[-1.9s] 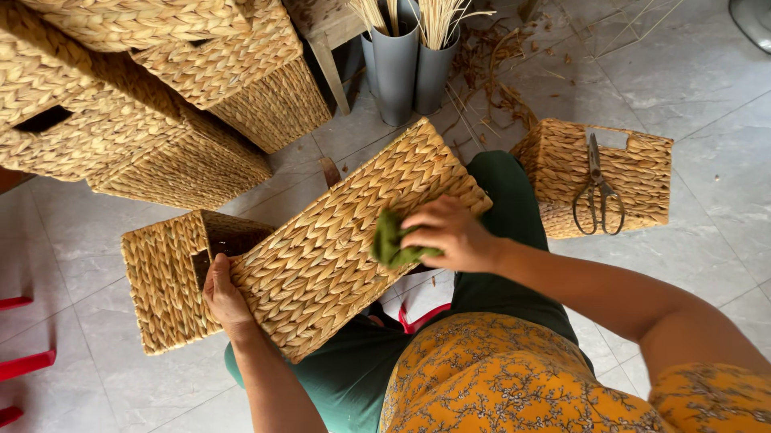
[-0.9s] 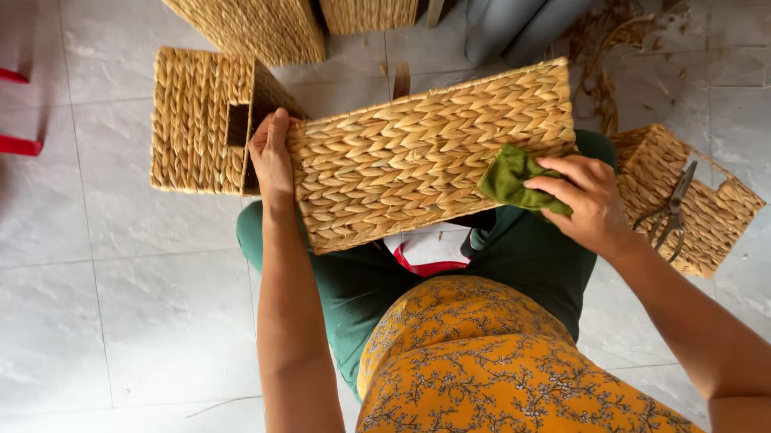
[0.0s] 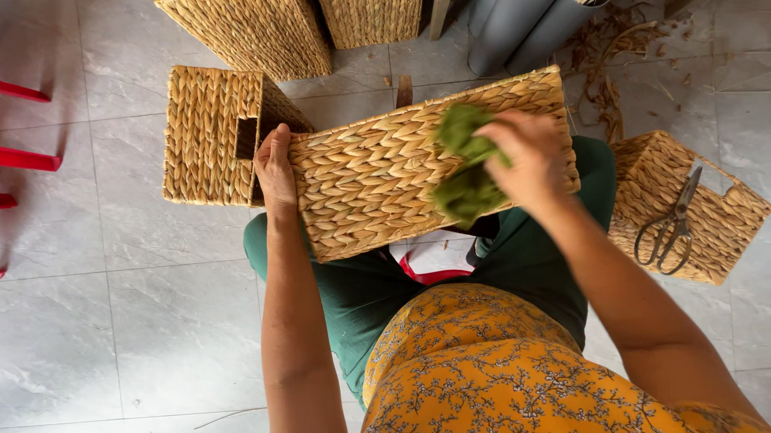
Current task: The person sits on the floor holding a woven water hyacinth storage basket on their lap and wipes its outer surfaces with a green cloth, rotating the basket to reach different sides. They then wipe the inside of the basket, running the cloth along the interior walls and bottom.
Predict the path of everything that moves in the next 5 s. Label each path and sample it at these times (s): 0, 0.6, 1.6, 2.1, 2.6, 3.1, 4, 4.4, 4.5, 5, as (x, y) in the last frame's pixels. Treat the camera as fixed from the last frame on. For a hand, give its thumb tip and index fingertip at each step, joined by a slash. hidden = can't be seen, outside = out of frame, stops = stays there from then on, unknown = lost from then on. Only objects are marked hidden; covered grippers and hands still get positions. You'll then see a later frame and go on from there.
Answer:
large woven water hyacinth basket: (431, 165) (433, 155) (433, 157) (423, 155) (438, 174) (431, 129) (424, 128) (428, 149) (427, 146) (437, 143)
green cloth: (467, 166) (331, 171) (336, 170) (489, 112) (574, 152) (571, 79) (598, 35) (577, 60) (581, 63) (326, 151)
left hand: (280, 127)/(299, 140) (277, 121)/(296, 132) (274, 118)/(292, 125) (276, 122)/(299, 121) (296, 196)/(311, 176) (260, 139)/(295, 122) (275, 136)/(256, 127) (290, 123)/(277, 103) (290, 114)/(285, 96) (299, 124)/(301, 109)
right hand: (490, 158)/(484, 137) (350, 193)/(339, 171) (348, 181)/(336, 174) (500, 111)/(492, 92) (599, 150)/(611, 129) (606, 79)/(610, 62) (613, 58)/(595, 47) (587, 66)/(590, 56) (589, 68)/(594, 60) (368, 171)/(349, 160)

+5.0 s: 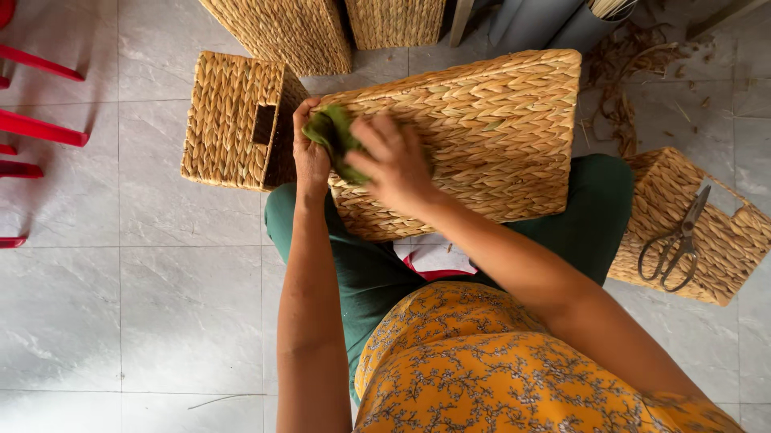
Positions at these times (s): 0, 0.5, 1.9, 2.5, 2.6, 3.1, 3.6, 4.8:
large woven water hyacinth basket: (448, 144) (450, 144) (449, 139) (448, 150) (451, 149) (451, 134) (445, 139) (459, 132)
green cloth: (340, 142) (522, 97) (440, 176) (525, 180) (538, 181) (409, 209) (513, 192) (449, 174)
left hand: (316, 115)/(319, 102) (325, 116)/(329, 101) (327, 120)/(321, 98) (331, 118)/(323, 94) (332, 117)/(322, 94) (323, 121)/(314, 100) (330, 119)/(321, 97) (342, 148)/(328, 130)
right hand: (378, 165)/(361, 152) (539, 123)/(528, 111) (416, 206)/(403, 202) (526, 205)/(499, 194) (528, 207)/(504, 194) (392, 249)/(365, 243) (518, 210)/(501, 198) (398, 174)/(378, 161)

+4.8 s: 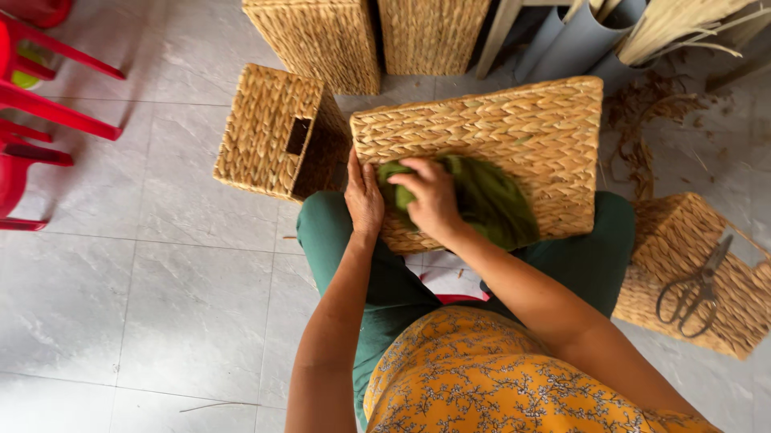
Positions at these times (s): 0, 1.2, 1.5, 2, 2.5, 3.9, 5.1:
large woven water hyacinth basket: (482, 159) (489, 153) (492, 149) (490, 150) (480, 159) (469, 160) (459, 170)
green cloth: (470, 198) (413, 148) (501, 132) (482, 132) (453, 160) (561, 162) (542, 198)
left hand: (366, 163)/(354, 145) (364, 153)/(356, 130) (369, 147)/(361, 130) (367, 146)/(358, 128) (369, 162)/(360, 143) (365, 170)/(358, 150) (357, 172)/(351, 151)
right hand: (418, 193)/(400, 179) (400, 163)/(379, 148) (518, 129)/(503, 108) (457, 134)/(447, 115) (457, 177)/(435, 158) (574, 195)/(563, 180) (558, 221)/(547, 206)

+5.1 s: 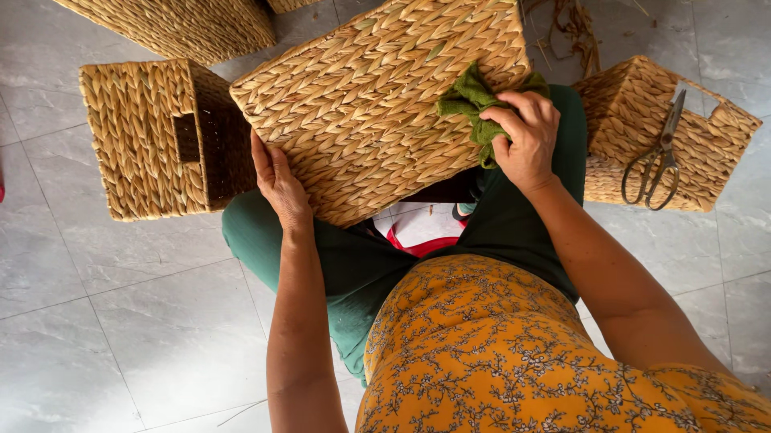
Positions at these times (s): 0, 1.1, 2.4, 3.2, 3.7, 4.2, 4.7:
large woven water hyacinth basket: (385, 106) (386, 98) (396, 92) (393, 94) (390, 93) (396, 91) (399, 97)
green cloth: (482, 108) (482, 106) (322, 106) (421, 9) (331, 76) outside (518, 45)
left hand: (273, 148)/(256, 126) (275, 146)/(256, 126) (272, 148)/(257, 127) (278, 139)/(260, 119) (275, 143)/(256, 124) (278, 140)/(258, 118) (268, 133)/(240, 110)
right hand: (505, 129)/(489, 116) (506, 130)/(486, 116) (287, 135)/(264, 122) (442, 16)/(422, 9) (337, 78)/(328, 82) outside (552, 56)/(547, 36)

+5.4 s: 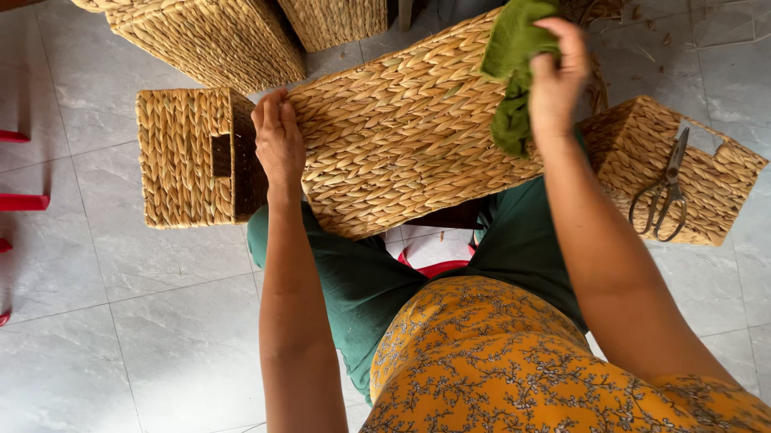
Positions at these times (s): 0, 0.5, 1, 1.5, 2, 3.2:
large woven water hyacinth basket: (422, 126) (418, 126) (411, 135) (416, 128) (416, 136) (405, 136)
green cloth: (518, 66) (365, 134) (483, 96) (375, 188) (494, 162) (486, 161)
right hand: (526, 53)/(525, 34) (335, 197)/(310, 189) (504, 121)/(489, 113) (360, 252)/(342, 240) (488, 196)/(472, 182) (437, 193)/(431, 170)

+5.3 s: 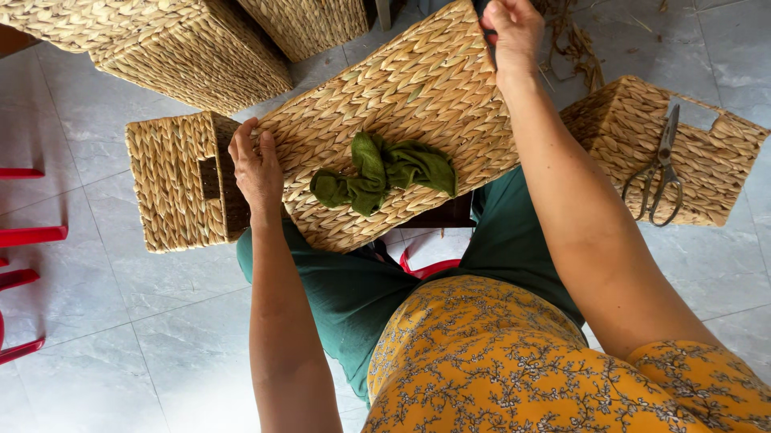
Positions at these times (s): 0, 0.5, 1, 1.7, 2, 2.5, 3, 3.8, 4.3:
large woven water hyacinth basket: (388, 130) (384, 137) (398, 149) (394, 139) (390, 134) (396, 137) (378, 128) (390, 161) (396, 180)
green cloth: (381, 172) (381, 172) (403, 149) (365, 213) (417, 142) (501, 92) (531, 135) (536, 182) (555, 174)
left hand: (265, 129)/(254, 116) (270, 129)/(257, 117) (271, 127)/(256, 115) (270, 125)/(258, 112) (271, 124)/(259, 113) (265, 137)/(257, 130) (233, 222)/(236, 200) (227, 154)/(259, 155) (235, 163)/(238, 159)
right hand: outside (472, 47)/(464, 37) (429, 140)/(422, 131) (363, 231)/(351, 218) (436, 131)/(425, 122) (532, 57)/(524, 52) (551, 90)/(536, 88) (545, 145)/(532, 136) (551, 153)/(540, 143)

